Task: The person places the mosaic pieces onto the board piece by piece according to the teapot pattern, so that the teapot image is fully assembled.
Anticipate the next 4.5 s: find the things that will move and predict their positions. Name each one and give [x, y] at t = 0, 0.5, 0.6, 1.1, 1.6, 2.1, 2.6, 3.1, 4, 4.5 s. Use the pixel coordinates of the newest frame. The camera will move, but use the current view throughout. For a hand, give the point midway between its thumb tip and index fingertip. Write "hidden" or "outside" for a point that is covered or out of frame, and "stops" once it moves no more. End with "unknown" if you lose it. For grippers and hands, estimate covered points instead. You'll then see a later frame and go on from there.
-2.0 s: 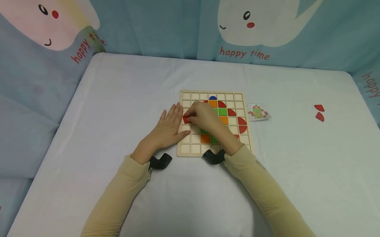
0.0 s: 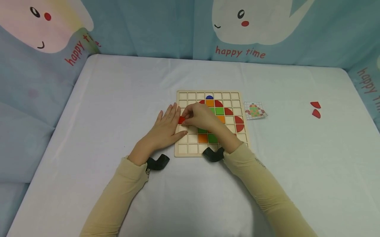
red quarter-circle mosaic piece: [316, 114] [316, 114] [316, 114] [316, 114] [316, 114] [317, 113] [317, 112] [315, 112] [219, 113] [194, 120]
right hand: [178, 121] [181, 116] [180, 116] [179, 117] [218, 110] [299, 105] [317, 114] [313, 112] [217, 112] [190, 118]

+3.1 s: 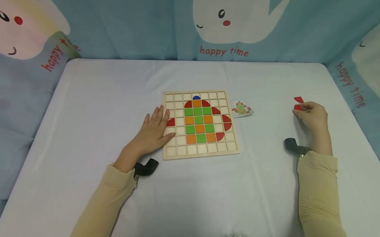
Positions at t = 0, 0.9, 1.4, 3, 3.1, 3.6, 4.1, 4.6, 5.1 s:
red quarter-circle mosaic piece: [297, 107] [204, 113] [179, 121] stops
red quarter-circle mosaic piece: [299, 99] [299, 99] [299, 99] hidden [300, 100] [299, 99] [269, 87] [230, 94] [207, 111]
right hand: [296, 108] [203, 112] [176, 119] unknown

